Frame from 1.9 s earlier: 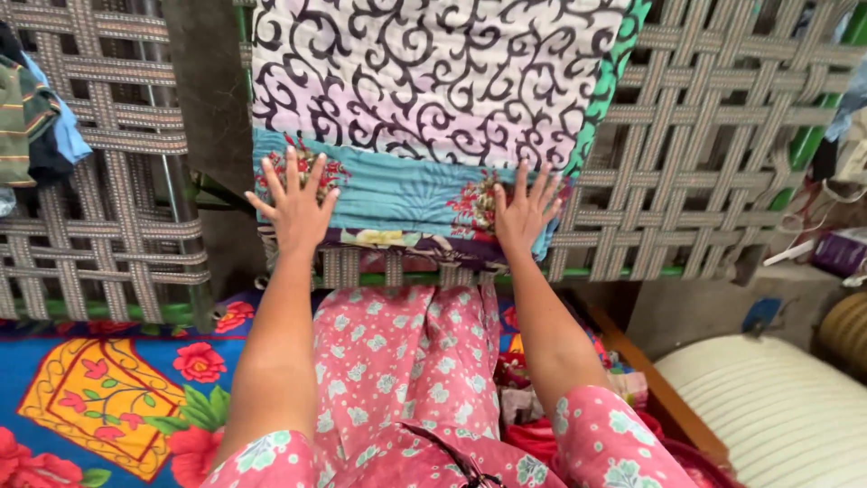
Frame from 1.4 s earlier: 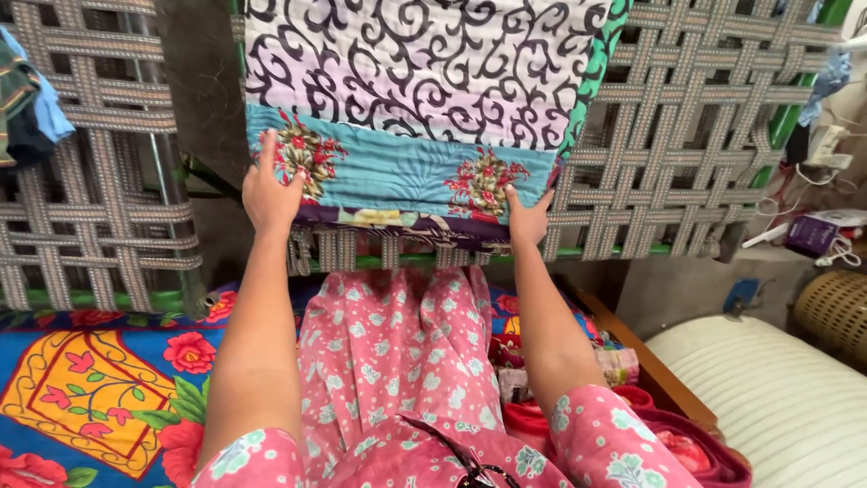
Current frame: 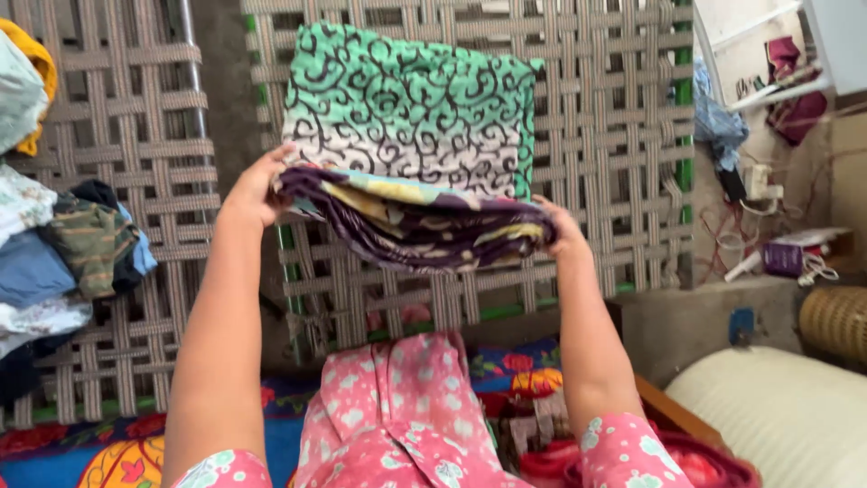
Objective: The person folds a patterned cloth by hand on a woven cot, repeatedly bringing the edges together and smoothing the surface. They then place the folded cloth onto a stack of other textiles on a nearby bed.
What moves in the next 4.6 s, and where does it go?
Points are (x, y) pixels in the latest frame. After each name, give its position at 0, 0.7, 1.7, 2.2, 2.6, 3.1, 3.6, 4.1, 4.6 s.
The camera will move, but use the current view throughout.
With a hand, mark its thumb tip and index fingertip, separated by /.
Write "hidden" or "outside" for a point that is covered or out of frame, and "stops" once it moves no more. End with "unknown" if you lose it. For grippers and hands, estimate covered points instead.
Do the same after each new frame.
patterned teal, green and purple cloth: (413, 156) (414, 120) (425, 100) (415, 105) (415, 105) (417, 118) (415, 121) (415, 128) (411, 140)
left hand: (286, 160)/(292, 149) (374, 135)/(379, 117) (409, 56)/(406, 40) (394, 121)/(386, 88) (360, 125)/(341, 97) (345, 130)/(290, 87) (344, 145)/(317, 137) (352, 169)/(328, 146) (349, 188)/(326, 174)
right hand: (542, 201)/(537, 195) (488, 136)/(492, 131) (464, 68)/(475, 44) (440, 126)/(453, 97) (481, 132)/(508, 111) (501, 138)/(550, 130) (498, 155)/(512, 154) (486, 164)/(499, 165) (479, 166)/(500, 162)

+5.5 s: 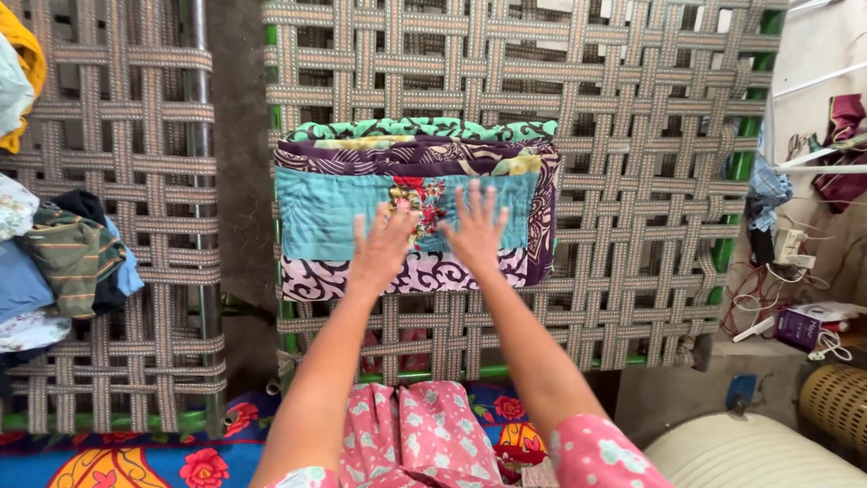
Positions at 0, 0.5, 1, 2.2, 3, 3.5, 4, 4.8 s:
patterned teal, green and purple cloth: (416, 207) (416, 207) (416, 207) (428, 210) (450, 264) (453, 326) (526, 439) outside
left hand: (409, 246)/(414, 212) (352, 224)/(367, 164) (379, 198)/(387, 123) (475, 201)/(456, 160) (477, 286)/(459, 247) (451, 356)/(428, 294) (520, 466)/(506, 394) outside
right hand: (444, 220)/(469, 183) (466, 211)/(501, 172) (485, 172)/(533, 137) (513, 252)/(496, 250) (524, 308)/(509, 294) (524, 372)/(515, 350) (589, 464)/(582, 437) outside

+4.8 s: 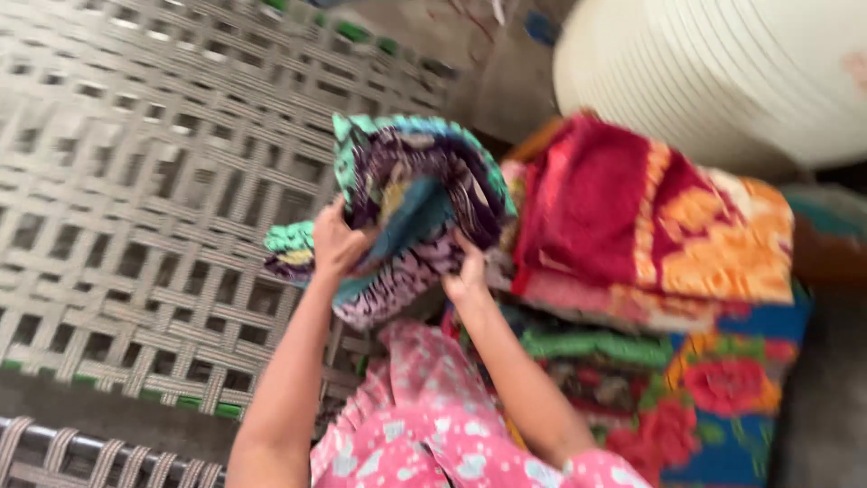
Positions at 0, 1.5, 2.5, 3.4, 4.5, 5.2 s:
patterned teal, green and purple cloth: (400, 220) (592, 28) (560, 65) (531, 47) stops
left hand: (384, 223)/(359, 196) outside (614, 72)/(624, 48) (574, 99)/(592, 79) (551, 77)/(557, 55) (513, 81)/(527, 60)
right hand: (458, 232)/(449, 224) (706, 90)/(692, 83) (656, 115)/(695, 120) (582, 107)/(604, 91) (585, 83)/(612, 70) (527, 83)/(546, 64)

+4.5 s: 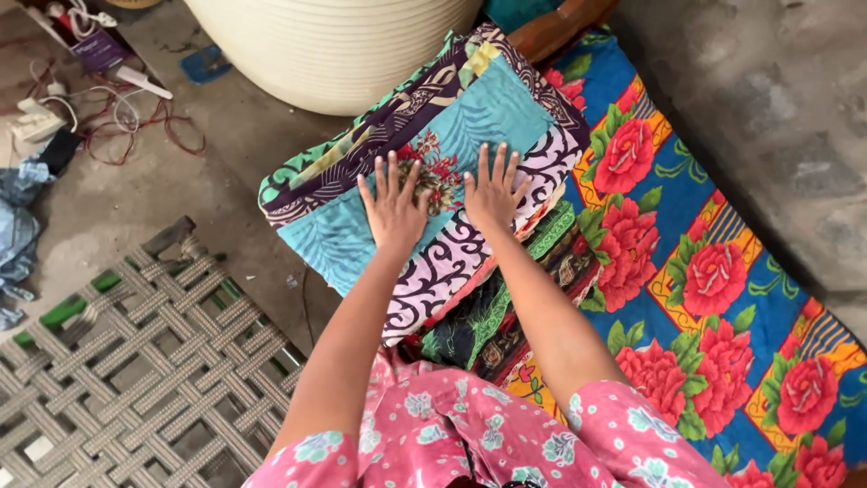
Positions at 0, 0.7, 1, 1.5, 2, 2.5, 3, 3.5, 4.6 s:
left hand: (428, 192)/(416, 159) (393, 231)/(394, 197) (390, 262)/(391, 227) (381, 237)/(380, 202) (418, 201)/(409, 164) (436, 217)/(442, 181) (435, 235)/(440, 199) (438, 198)/(441, 162) (446, 268)/(442, 221)
right hand: (465, 173)/(485, 143) (410, 221)/(417, 186) (405, 254)/(413, 218) (392, 233)/(400, 195) (425, 193)/(441, 154) (445, 201)/(467, 164) (446, 225)/(464, 188) (447, 182)/(466, 146) (456, 217)/(476, 185)

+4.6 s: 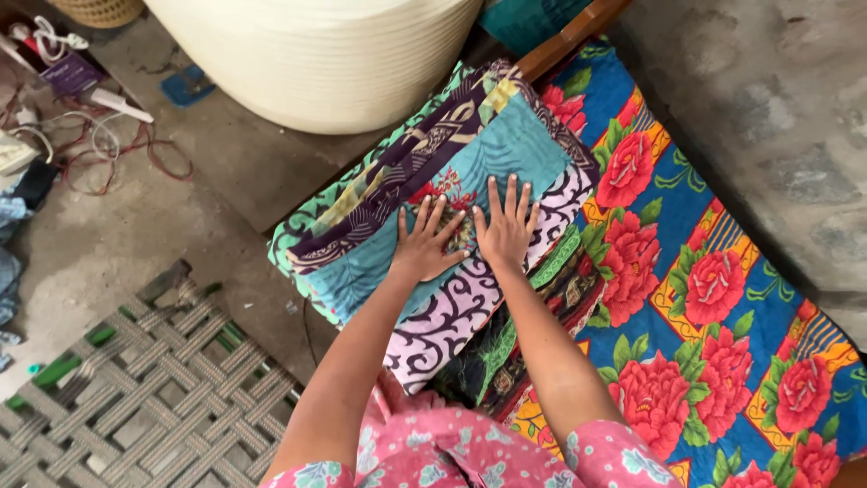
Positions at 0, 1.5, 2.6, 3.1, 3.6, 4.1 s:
left hand: (467, 253)/(462, 210) (456, 202)/(450, 180) (374, 269)/(334, 234) (287, 324)/(219, 296) (169, 340)/(59, 318) (34, 325)/outside
right hand: (475, 207)/(492, 177) (472, 174)/(486, 151) (376, 263)/(377, 224) (296, 304)/(295, 266) (170, 338)/(169, 288) (17, 315)/(7, 263)

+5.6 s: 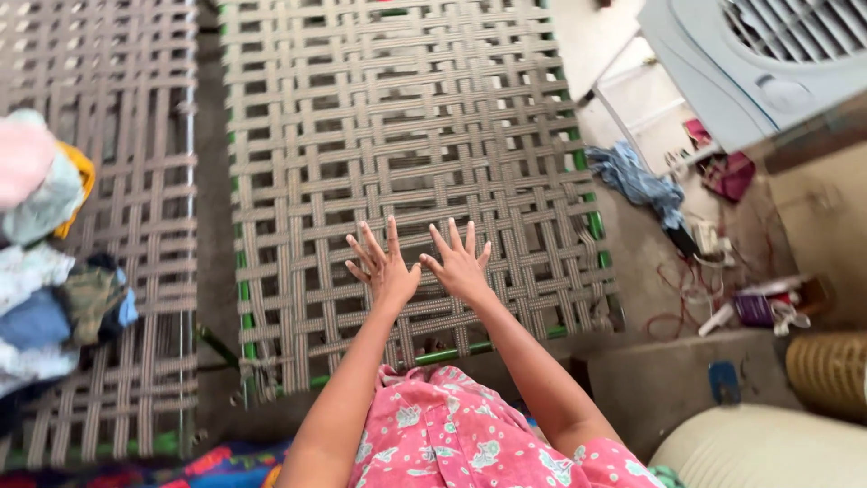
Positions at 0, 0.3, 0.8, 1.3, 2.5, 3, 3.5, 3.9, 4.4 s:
left hand: (420, 266)/(389, 217) (395, 278)/(356, 234) (353, 299)/(301, 267) (289, 308)/(223, 288) (205, 305)/(141, 311) (202, 292)/(145, 299) (208, 291)/(164, 287) (199, 291)/(156, 288) (204, 287)/(173, 283)
right hand: (420, 257)/(432, 227) (394, 269)/(400, 234) (351, 290)/(351, 254) (286, 301)/(282, 263) (217, 308)/(206, 277) (191, 291)/(171, 261) (199, 292)/(184, 266) (203, 286)/(185, 262) (209, 283)/(186, 260)

